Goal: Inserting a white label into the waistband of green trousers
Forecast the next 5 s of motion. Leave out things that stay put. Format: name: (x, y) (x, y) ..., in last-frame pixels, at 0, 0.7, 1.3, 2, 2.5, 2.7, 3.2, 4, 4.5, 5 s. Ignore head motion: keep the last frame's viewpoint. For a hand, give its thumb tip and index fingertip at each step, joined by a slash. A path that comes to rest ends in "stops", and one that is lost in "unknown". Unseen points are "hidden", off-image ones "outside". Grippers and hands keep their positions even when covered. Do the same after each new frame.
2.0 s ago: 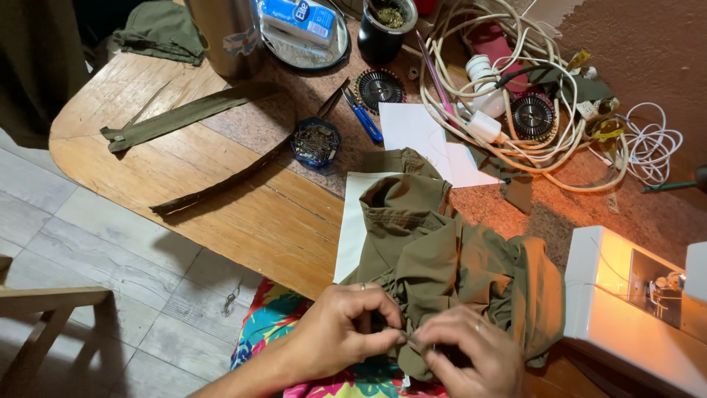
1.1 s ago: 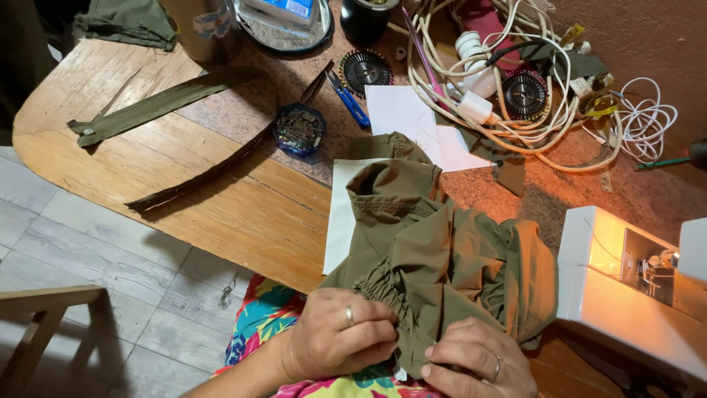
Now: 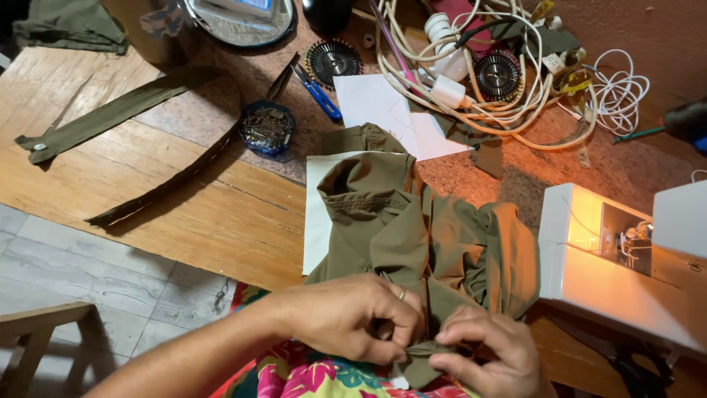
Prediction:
black-headed sewing pin: hidden (451, 326) (460, 317) (455, 361) (458, 360) (462, 359) hidden hidden hidden hidden
left hand: (402, 360)/(391, 355) (428, 356)/(408, 354) (430, 352)/(401, 347) (422, 361)/(420, 354) (432, 360)/(425, 362) (441, 358)/(440, 359) (430, 345)/(418, 350) (419, 338)/(410, 336) (407, 340)/(427, 339) (423, 337)/(420, 341)
right hand: (429, 364)/(441, 337) (465, 325)/(462, 324) (478, 332)/(454, 333) (446, 375)/(448, 369) (450, 377)/(451, 371) (452, 376)/(455, 370) (446, 355)/(463, 350) (448, 321)/(448, 326) (440, 320)/(439, 322) (435, 324)/(434, 326)

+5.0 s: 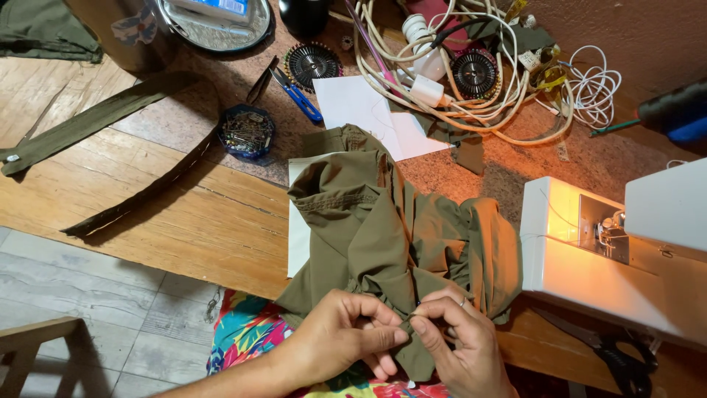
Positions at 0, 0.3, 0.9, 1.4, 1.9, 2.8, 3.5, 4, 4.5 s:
black-headed sewing pin: hidden (460, 289) (421, 297) (415, 303) (408, 307) (410, 309) (407, 305) (398, 323) (398, 322)
left hand: (406, 334)/(403, 338) (403, 330)/(397, 334) (401, 326)/(398, 330) (401, 326)/(398, 330) (399, 325)/(393, 327) (398, 327)/(394, 326) stops
right hand: (417, 320)/(417, 322) (459, 313)/(443, 300) (435, 306)/(439, 300) (429, 303)/(434, 298) (414, 311)/(422, 308) (421, 296)/(425, 292) (417, 300)/(420, 296) (400, 333)/(411, 327) (396, 330)/(407, 323)

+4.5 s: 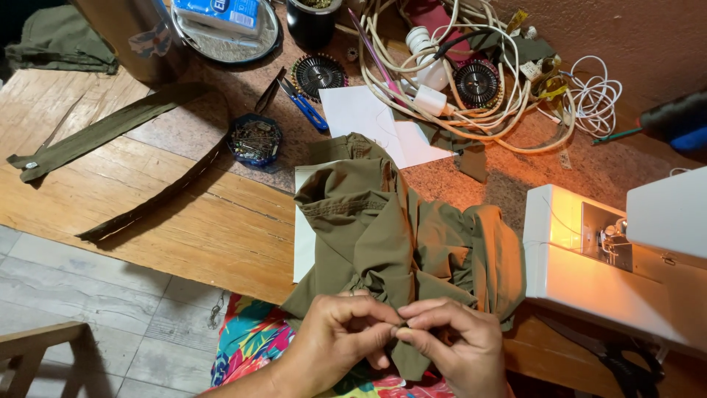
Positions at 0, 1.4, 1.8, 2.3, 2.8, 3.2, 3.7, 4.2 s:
black-headed sewing pin: (401, 325) (403, 311) (401, 312) (402, 311) (392, 323) (388, 322) (399, 314) (395, 309)
left hand: (397, 327)/(400, 332) (393, 342)/(391, 332) (393, 338)/(393, 332) (392, 333)/(398, 330) (393, 325)/(391, 328) stops
right hand: (400, 333)/(411, 326) (412, 303)/(413, 304) (409, 313)/(409, 307) (404, 318)/(416, 303) (389, 331)/(401, 321) (386, 330)/(392, 318) (405, 321)/(419, 277) (400, 311)/(410, 276)

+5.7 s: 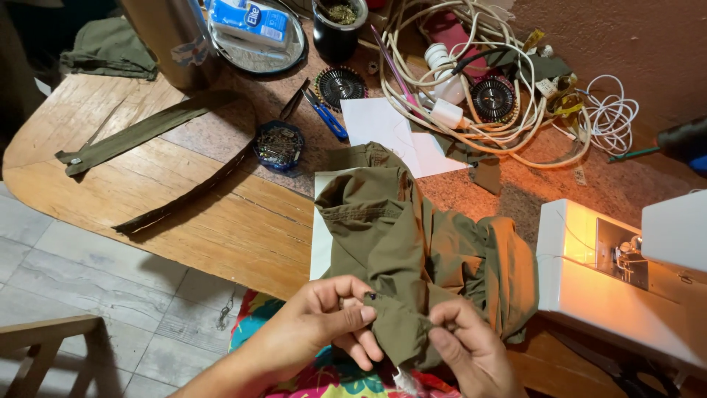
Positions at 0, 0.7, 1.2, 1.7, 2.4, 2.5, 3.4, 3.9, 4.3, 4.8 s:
olive green trousers: (423, 260) (420, 261) (420, 257) (412, 254) (388, 257) (388, 258) (387, 269) (405, 259) stops
black-headed sewing pin: (371, 296) (343, 332) hidden hidden hidden hidden hidden hidden (361, 331) (361, 331)
small silver safety pin: hidden hidden hidden hidden hidden hidden (276, 127) (384, 301) (386, 298) (393, 325)
left hand: (374, 312)/(372, 313) (356, 361)/(365, 348) (347, 352)/(371, 356) (381, 361)/(382, 360) (368, 337)/(380, 337) (369, 336)/(381, 335) (366, 342)/(377, 335) (372, 346)/(384, 339) (377, 354)/(394, 330) (386, 346)/(397, 338)
right hand: (435, 330)/(428, 332) (407, 370)/(415, 367) (391, 373)/(399, 365) (431, 353)/(443, 345) (284, 151)/(284, 145) (279, 150)/(281, 147) (272, 129)/(275, 123) (389, 309)/(391, 296) (396, 300)/(398, 290) (405, 319)/(400, 310)

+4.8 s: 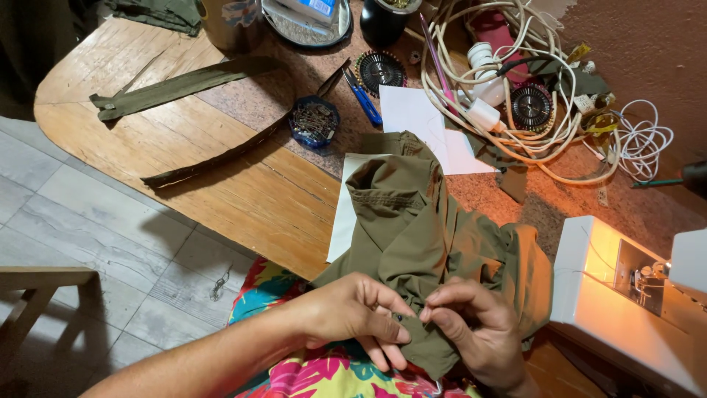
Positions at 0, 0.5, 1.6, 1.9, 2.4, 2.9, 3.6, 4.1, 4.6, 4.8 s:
small silver safety pin: (422, 316) (421, 315) (420, 321) (425, 301) (419, 295) (417, 296) (422, 307) (418, 305) (413, 311) (416, 317)
left hand: (408, 336)/(418, 330) (417, 334)/(422, 338) (420, 328)/(416, 328) (420, 334)/(415, 325) (421, 336)/(421, 338) (421, 333)/(419, 335) (421, 332)/(420, 333) (421, 326)/(419, 331) stops
right hand: (435, 311)/(430, 302) (432, 312)/(427, 301) (419, 330)/(432, 321) (431, 301)/(433, 305) (426, 293)/(423, 295) (423, 288)/(420, 291) (421, 288)/(426, 295) (422, 299)/(428, 299) (420, 313)/(431, 307) (416, 322)/(432, 316)

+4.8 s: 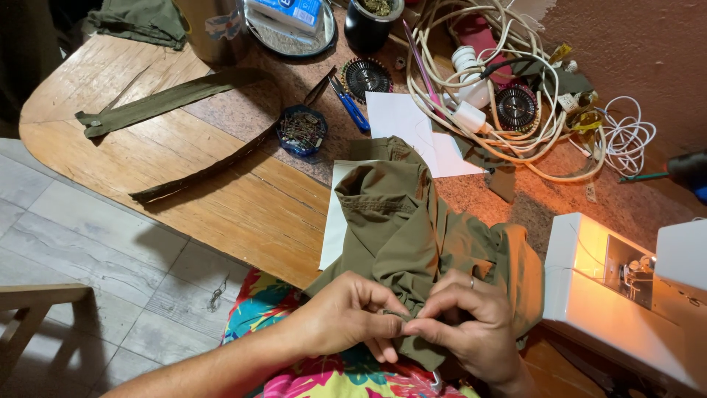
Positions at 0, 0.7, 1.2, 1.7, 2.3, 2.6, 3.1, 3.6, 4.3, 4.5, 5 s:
left hand: (409, 326)/(413, 329) (408, 337)/(412, 337) (412, 354)/(403, 349) (412, 349)/(408, 343) (412, 341)/(406, 341) (404, 336)/(401, 342) (419, 349)/(408, 341) (415, 354)/(411, 343) stops
right hand: (406, 326)/(421, 319) (409, 313)/(411, 314) (405, 304)/(404, 308) (402, 309)/(405, 311) (404, 337)/(410, 330) (398, 350)/(408, 342) (403, 307)/(412, 313) (402, 308)/(408, 311) (402, 300)/(405, 308) (402, 313)/(407, 312) (405, 322)/(413, 316)

